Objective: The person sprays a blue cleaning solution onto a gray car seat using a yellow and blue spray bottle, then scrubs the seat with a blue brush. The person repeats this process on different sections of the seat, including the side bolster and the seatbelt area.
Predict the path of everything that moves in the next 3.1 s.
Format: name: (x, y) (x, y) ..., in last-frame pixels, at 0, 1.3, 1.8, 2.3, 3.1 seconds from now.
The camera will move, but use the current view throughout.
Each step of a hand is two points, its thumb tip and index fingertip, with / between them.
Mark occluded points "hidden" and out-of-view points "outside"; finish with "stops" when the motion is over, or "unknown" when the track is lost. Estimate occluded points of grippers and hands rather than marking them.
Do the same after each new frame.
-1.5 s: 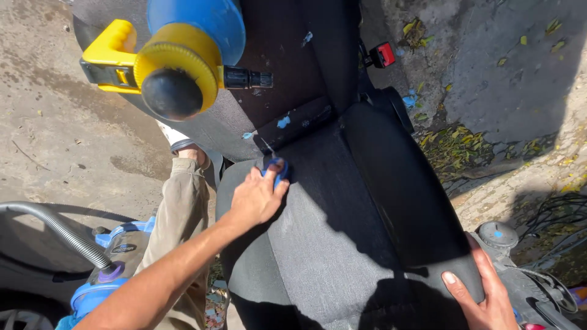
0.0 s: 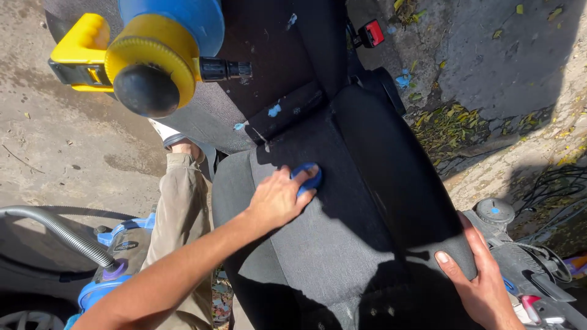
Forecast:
blue scrub brush: (305, 179) (317, 178) (318, 139) (311, 115) (332, 148)
left hand: (313, 189)/(312, 169) (325, 187)/(323, 163) (326, 149)/(321, 128) (318, 120)/(312, 106) (339, 160)/(339, 137)

